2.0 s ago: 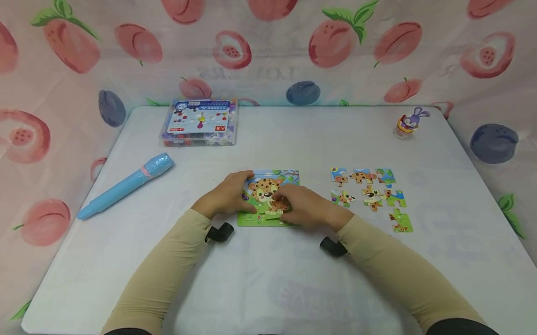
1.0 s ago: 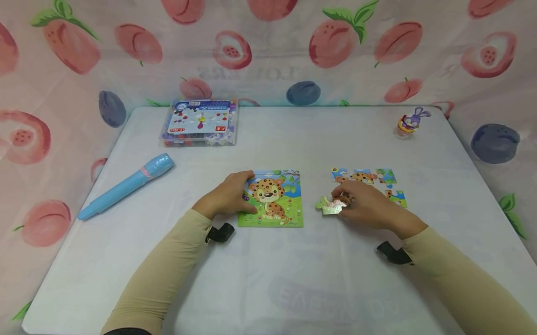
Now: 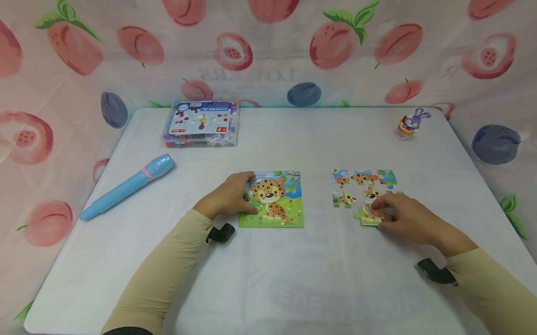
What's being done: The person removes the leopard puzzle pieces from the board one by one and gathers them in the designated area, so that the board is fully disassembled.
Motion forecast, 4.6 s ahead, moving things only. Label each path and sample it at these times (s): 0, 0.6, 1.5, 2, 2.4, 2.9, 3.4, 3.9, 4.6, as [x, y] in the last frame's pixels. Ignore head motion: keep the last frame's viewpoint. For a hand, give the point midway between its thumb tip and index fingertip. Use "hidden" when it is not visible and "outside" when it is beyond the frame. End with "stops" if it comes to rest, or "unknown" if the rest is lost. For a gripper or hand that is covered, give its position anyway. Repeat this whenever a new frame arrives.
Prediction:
right hand: [375, 216] [380, 220] [378, 224] [382, 220] [371, 216] [337, 214] [290, 211] [267, 213] [263, 213]

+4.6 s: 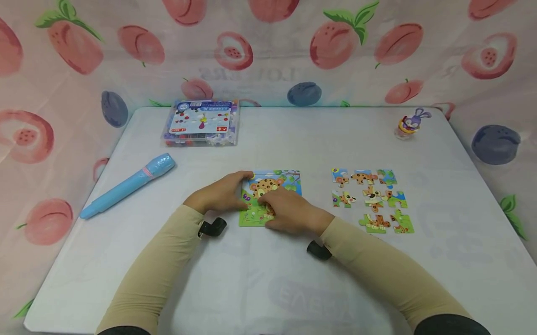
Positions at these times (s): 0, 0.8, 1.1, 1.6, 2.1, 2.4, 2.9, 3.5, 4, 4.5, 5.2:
green grass corner puzzle piece: [252, 215] [254, 213] [254, 212] [254, 211] [254, 211] [254, 211] [255, 210] [255, 210] [259, 208] [267, 206] [323, 205]
right hand: [263, 212] [260, 210] [260, 210] [257, 209] [258, 209] [262, 206] [260, 208] [261, 207] [267, 206] [275, 204] [326, 204]

